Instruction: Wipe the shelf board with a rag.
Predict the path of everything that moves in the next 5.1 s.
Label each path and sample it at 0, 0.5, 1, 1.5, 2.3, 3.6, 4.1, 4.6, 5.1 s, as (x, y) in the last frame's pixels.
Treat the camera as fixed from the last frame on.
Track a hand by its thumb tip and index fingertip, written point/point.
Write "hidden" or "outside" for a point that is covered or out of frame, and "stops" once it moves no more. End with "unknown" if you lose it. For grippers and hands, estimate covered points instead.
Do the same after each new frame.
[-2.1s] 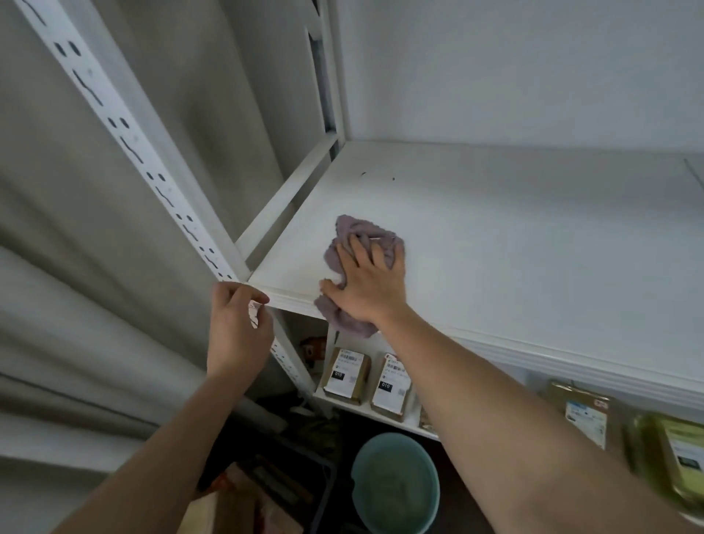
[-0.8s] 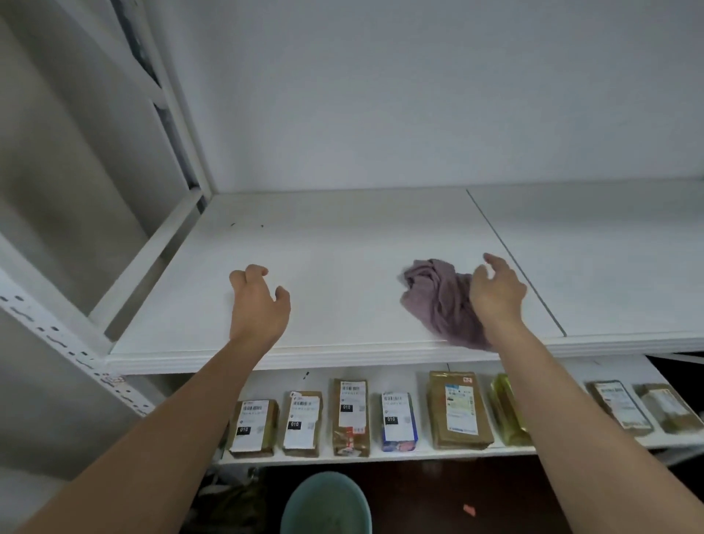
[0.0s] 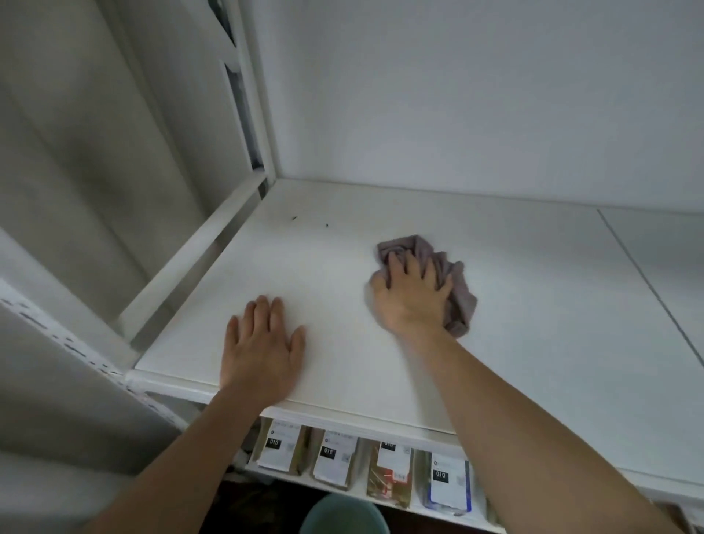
purple rag: (429, 281) (490, 250) (371, 273) (357, 223) (321, 215) (306, 185) (345, 214) (258, 278) (279, 249)
left hand: (299, 323)/(273, 295) (267, 285)/(261, 298) (283, 262)/(268, 287) (262, 255)/(248, 250) (251, 254)/(241, 234) (236, 253)/(239, 242) (225, 281)/(228, 257) (193, 344)/(212, 344) (106, 419)/(96, 439)
right hand: (383, 273)/(391, 256) (449, 242)/(453, 236) (344, 291)/(331, 267) (326, 226)/(331, 228) (292, 219)/(293, 213) (271, 190)/(281, 190) (317, 215)/(317, 216) (216, 298)/(203, 286) (239, 259)/(235, 234)

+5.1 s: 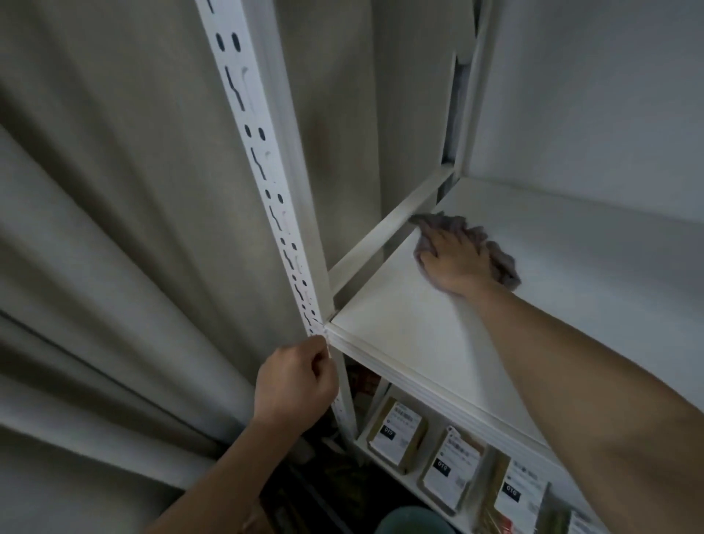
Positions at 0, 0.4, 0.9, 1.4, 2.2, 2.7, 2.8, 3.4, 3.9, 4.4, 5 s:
purple rag: (466, 248) (439, 321) (391, 306) (530, 388) outside outside outside outside outside (698, 272) (703, 245)
left hand: (318, 359)/(314, 374) (309, 330)/(317, 335) (259, 352)/(270, 357) (412, 360)/(416, 357) outside outside outside outside/(631, 386) (589, 374)/(539, 347) (525, 336)/(488, 287) (489, 305)/(444, 266)
right hand: (426, 249)/(423, 224) (407, 349)/(391, 321) (342, 300)/(352, 272) (486, 384)/(480, 346) outside outside outside outside outside (645, 268)/(628, 271) (655, 233)/(676, 231)

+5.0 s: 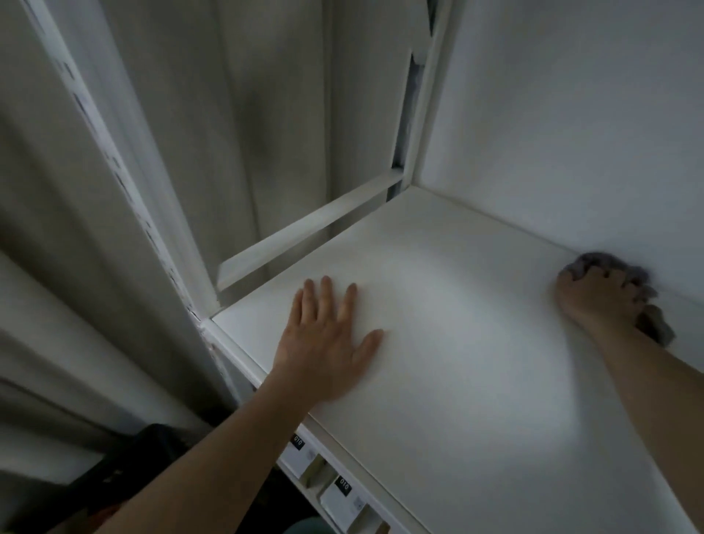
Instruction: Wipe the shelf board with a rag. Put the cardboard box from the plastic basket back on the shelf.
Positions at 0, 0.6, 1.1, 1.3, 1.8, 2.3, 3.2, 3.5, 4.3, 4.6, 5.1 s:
purple rag: (618, 292) (360, 251) (334, 316) (389, 348) outside outside outside outside outside outside outside
left hand: (379, 324)/(349, 274) (249, 326)/(248, 308) (205, 410)/(213, 400) (259, 503)/(297, 480) outside outside outside outside outside outside outside
right hand: (576, 272)/(598, 273) (299, 262)/(296, 262) (249, 396)/(237, 357) (335, 452)/(329, 403) outside outside outside outside outside outside outside

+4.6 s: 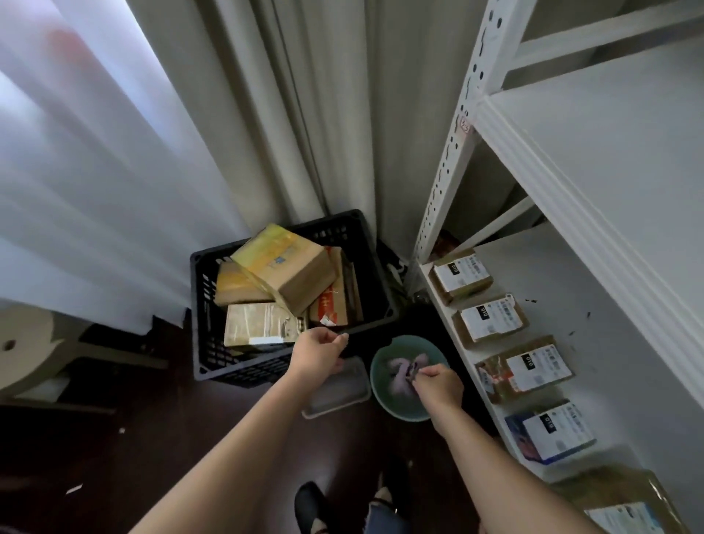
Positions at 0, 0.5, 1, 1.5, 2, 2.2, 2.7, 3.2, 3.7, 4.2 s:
purple rag: (406, 375) (389, 373) stops
cardboard box with wide yellow-green tape: (284, 268) (284, 268) (280, 265) (284, 268) (304, 231) (335, 202) (487, 114) (699, 84) (662, 66) (665, 58)
left hand: (344, 333)/(339, 347) (251, 304)/(263, 310) (235, 266)/(242, 275) (247, 245)/(262, 265) (259, 225)/(261, 225) (276, 193)/(286, 194) (404, 93)/(389, 105) outside/(608, 46) outside/(608, 38) outside/(605, 20)
right hand: (418, 374)/(414, 380) (325, 311)/(327, 303) (300, 248)/(329, 236) (295, 250)/(302, 262) (322, 237)/(342, 218) (326, 206)/(409, 177) (530, 72)/(507, 76) outside outside outside

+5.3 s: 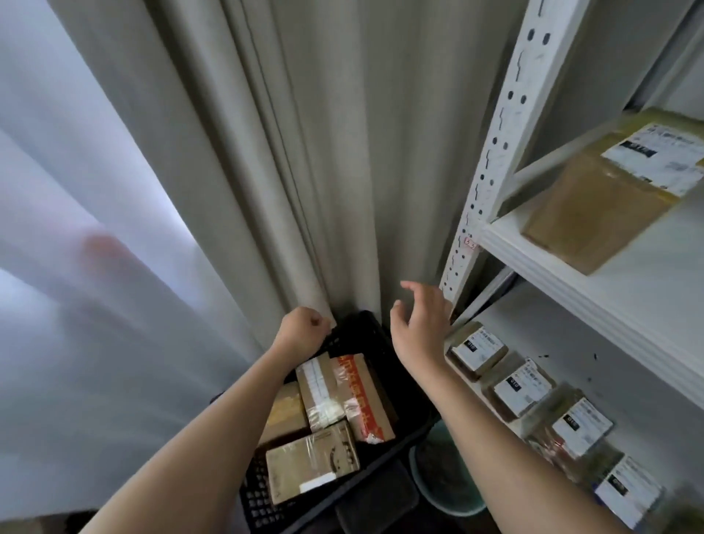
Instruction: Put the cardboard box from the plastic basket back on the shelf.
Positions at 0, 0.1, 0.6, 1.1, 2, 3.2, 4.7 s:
brown cardboard box with black print: (312, 461) (312, 461) (308, 457) (301, 451) (347, 316) outside outside
left hand: (327, 317)/(325, 338) (311, 343)/(311, 353) (277, 434)/(266, 435) (259, 424)/(256, 444) (295, 291)/(313, 329) outside outside
right hand: (398, 301)/(402, 286) (377, 325)/(380, 311) (340, 434)/(348, 428) (329, 411)/(344, 425) (388, 294)/(399, 293) outside outside

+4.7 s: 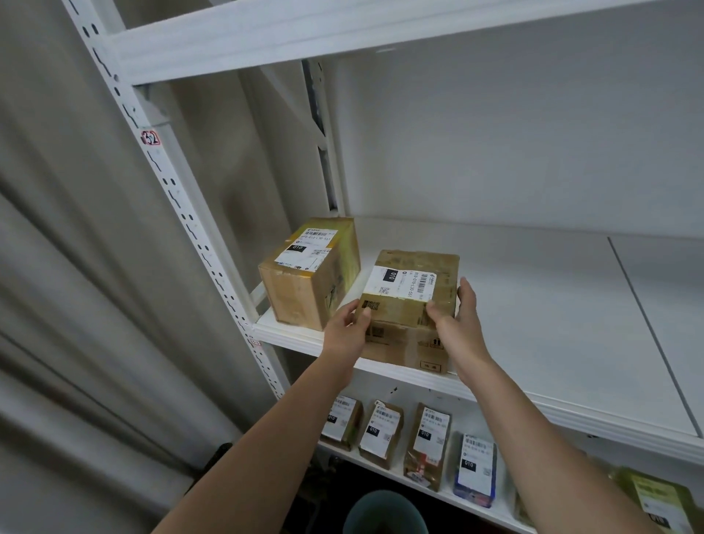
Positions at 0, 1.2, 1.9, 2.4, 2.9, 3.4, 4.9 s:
brown cardboard box with black print: (408, 308) (378, 300) stops
cardboard box with red tape: outside outside outside outside (239, 514) (226, 495) (477, 292)
left hand: (367, 309)/(358, 300) (297, 347)/(307, 334) outside outside outside (175, 519)/(195, 521) (425, 333)/(440, 326)
right hand: (431, 303)/(450, 276) (362, 327)/(369, 287) outside/(206, 519) outside/(238, 530) outside/(237, 489) outside/(250, 456) (560, 308)/(555, 274)

